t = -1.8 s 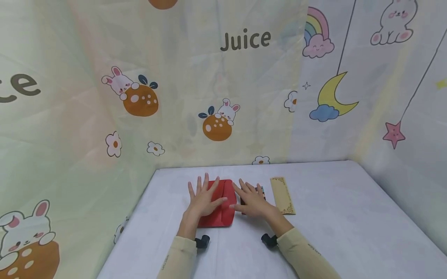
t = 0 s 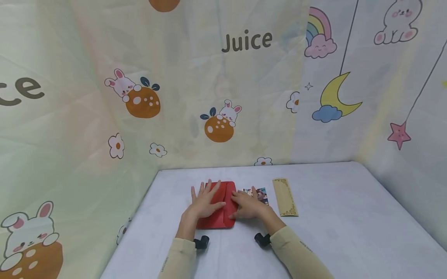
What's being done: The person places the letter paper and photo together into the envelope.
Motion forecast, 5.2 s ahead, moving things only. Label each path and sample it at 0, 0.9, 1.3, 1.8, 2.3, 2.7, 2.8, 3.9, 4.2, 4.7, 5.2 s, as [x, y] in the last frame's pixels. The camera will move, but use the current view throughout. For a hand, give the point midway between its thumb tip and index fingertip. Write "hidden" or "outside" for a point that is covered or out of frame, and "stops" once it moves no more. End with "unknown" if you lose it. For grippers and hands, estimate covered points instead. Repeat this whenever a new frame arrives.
left hand: [223, 193] [229, 204] [229, 203] [229, 210] [226, 212] [225, 214] [224, 213] [220, 210] stops

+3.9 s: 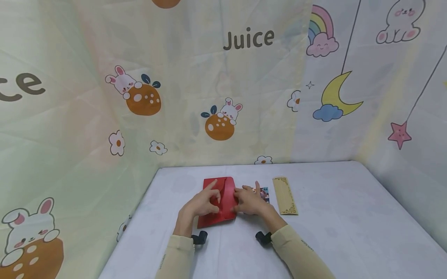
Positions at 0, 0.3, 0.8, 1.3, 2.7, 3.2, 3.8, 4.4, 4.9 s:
colorful cat photo: [256, 200] [256, 200] [256, 200] [257, 200] [252, 190] [250, 180] [242, 182] [236, 193] [233, 196]
right hand: [233, 203] [236, 199] [250, 196] [255, 197] [255, 182] [256, 176] [249, 178] [241, 188] [238, 193]

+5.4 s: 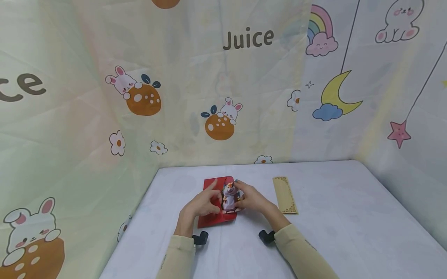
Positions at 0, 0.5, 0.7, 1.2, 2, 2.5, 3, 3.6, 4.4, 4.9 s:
colorful cat photo: [230, 198] [228, 199] [228, 200] [226, 201] [225, 202] stops
right hand: [235, 194] [232, 199] [231, 199] [230, 202] [227, 210] [224, 214] [225, 212] [234, 193] [243, 187] [250, 184]

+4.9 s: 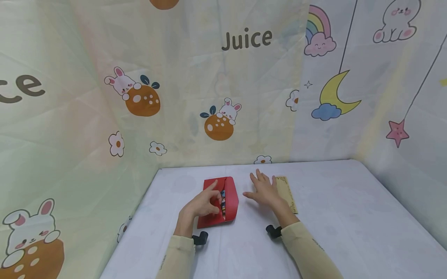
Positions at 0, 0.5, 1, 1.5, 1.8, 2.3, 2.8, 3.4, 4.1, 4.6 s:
folded tan letter paper: [284, 195] [284, 195] [284, 195] [284, 195] [284, 195] [284, 195] [284, 195] [282, 195] [278, 195] [275, 193]
right hand: [249, 184] [256, 182] [261, 181] [266, 181] [269, 182] [273, 184] [279, 185] [279, 188] [275, 184] [276, 182]

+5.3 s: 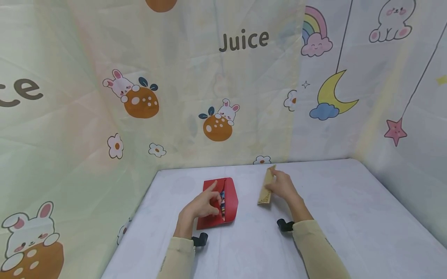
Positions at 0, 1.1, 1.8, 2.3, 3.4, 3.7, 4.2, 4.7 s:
folded tan letter paper: [267, 185] [252, 184] [248, 185] [244, 185] [235, 189] [232, 190] [230, 193] [228, 198]
right hand: [271, 178] [257, 178] [252, 180] [248, 180] [238, 185] [236, 187] [233, 190] [231, 195]

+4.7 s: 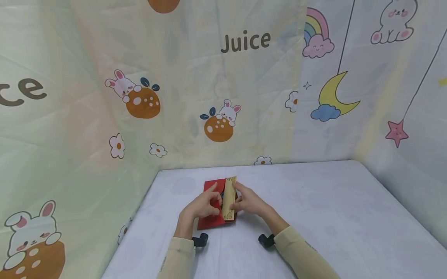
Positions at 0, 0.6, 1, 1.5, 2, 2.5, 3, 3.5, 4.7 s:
folded tan letter paper: [229, 198] [228, 200] [227, 201] [226, 201] [226, 202] [225, 202] [224, 203] stops
right hand: [232, 195] [230, 200] [230, 201] [227, 203] [226, 205] [225, 207] [224, 209] [224, 214] [222, 215]

